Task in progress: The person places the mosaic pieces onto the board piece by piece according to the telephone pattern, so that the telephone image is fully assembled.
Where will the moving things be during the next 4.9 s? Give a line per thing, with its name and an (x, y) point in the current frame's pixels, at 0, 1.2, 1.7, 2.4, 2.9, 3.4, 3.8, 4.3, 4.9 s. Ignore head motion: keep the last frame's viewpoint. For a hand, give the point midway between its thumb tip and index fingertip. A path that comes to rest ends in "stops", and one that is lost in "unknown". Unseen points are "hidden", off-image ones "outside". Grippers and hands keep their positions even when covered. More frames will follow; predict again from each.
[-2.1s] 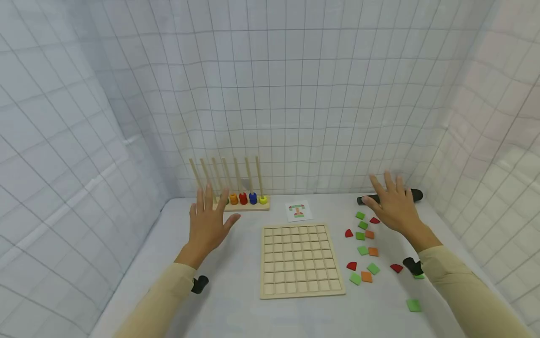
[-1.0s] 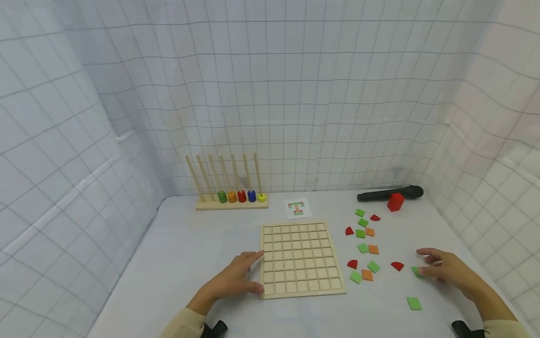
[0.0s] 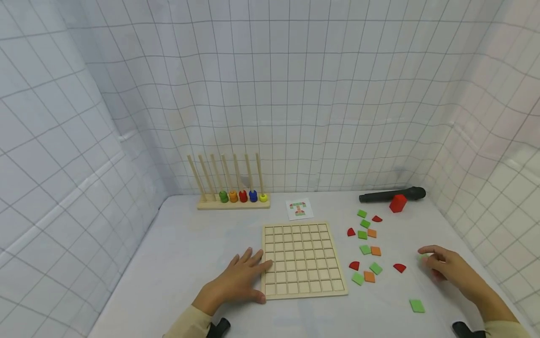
light green square tile: hidden (328, 230) (317, 243) stops
right hand: (410, 255) (319, 230) (308, 244) (308, 245) (321, 224) (369, 200) (374, 204) (369, 214) (370, 220)

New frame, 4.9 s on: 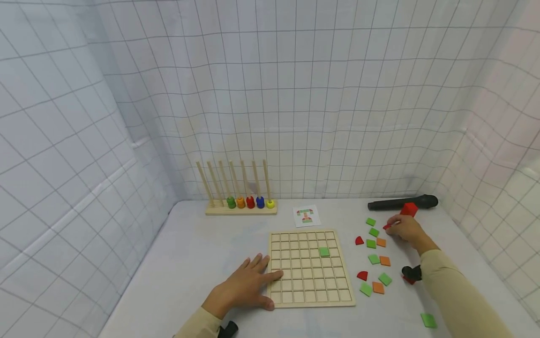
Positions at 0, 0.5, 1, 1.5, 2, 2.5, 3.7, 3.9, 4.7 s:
red quarter-circle tile: (386, 226) (382, 220) (378, 213) (367, 210) (350, 210) (326, 227) (321, 244) stops
right hand: (380, 228) (376, 218) (369, 212) (355, 209) (340, 210) (317, 226) (314, 242) (321, 231) (371, 207)

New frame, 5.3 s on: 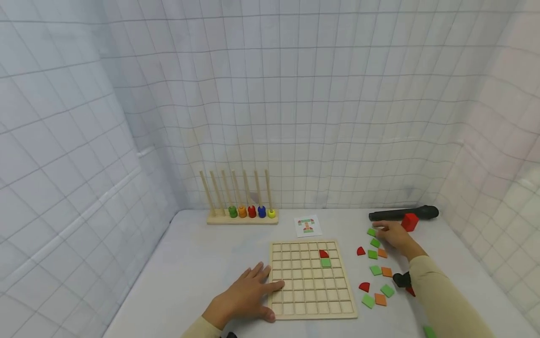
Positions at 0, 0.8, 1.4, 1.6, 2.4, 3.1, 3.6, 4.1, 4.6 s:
green square tile: (371, 232) (371, 232) (376, 222) (372, 219) (341, 220) (319, 239) (313, 251) stops
right hand: (366, 230) (362, 232) (364, 222) (359, 218) (332, 219) (310, 239) (305, 251) (307, 255) (320, 239)

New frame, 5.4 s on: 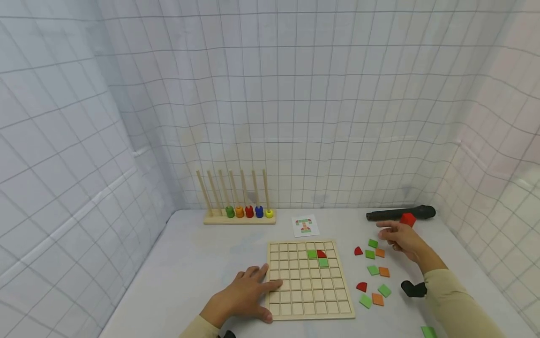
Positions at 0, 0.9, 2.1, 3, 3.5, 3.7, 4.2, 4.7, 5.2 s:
green square tile: (373, 243) (371, 243) (369, 224) (352, 219) (340, 219) (335, 220) (324, 223) (311, 229) (303, 247)
right hand: (368, 229) (363, 243) (356, 223) (342, 217) (331, 218) (326, 218) (315, 223) (303, 229) (294, 247)

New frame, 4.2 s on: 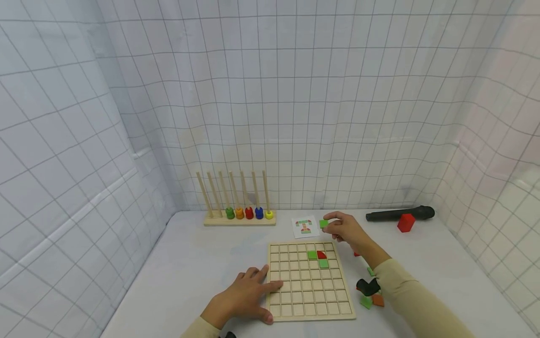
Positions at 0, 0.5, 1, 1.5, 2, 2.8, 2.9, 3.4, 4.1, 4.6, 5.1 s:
green square tile: (324, 223) (311, 230) (303, 248) (302, 254) stops
green square tile: (370, 255) (370, 255) (370, 255) (370, 255) (370, 255) (370, 255) (370, 255) (370, 255) (370, 255) (371, 251) (371, 238)
right hand: (315, 223) (303, 230) (294, 248) (294, 256) (296, 251) (357, 233) (360, 233) (365, 243) (360, 257) (363, 252) (362, 241)

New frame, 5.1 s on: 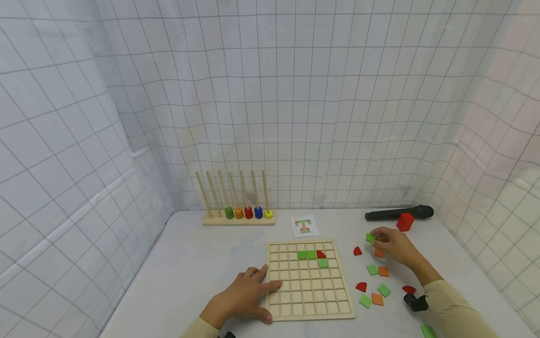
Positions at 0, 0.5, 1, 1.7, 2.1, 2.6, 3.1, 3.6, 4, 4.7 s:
green square tile: (370, 238) (368, 234) (359, 230) (341, 224) (329, 224) (313, 228) (299, 241) (293, 253) stops
right hand: (361, 240) (359, 234) (349, 230) (331, 225) (320, 225) (304, 228) (290, 240) (284, 254) (285, 256) (333, 232)

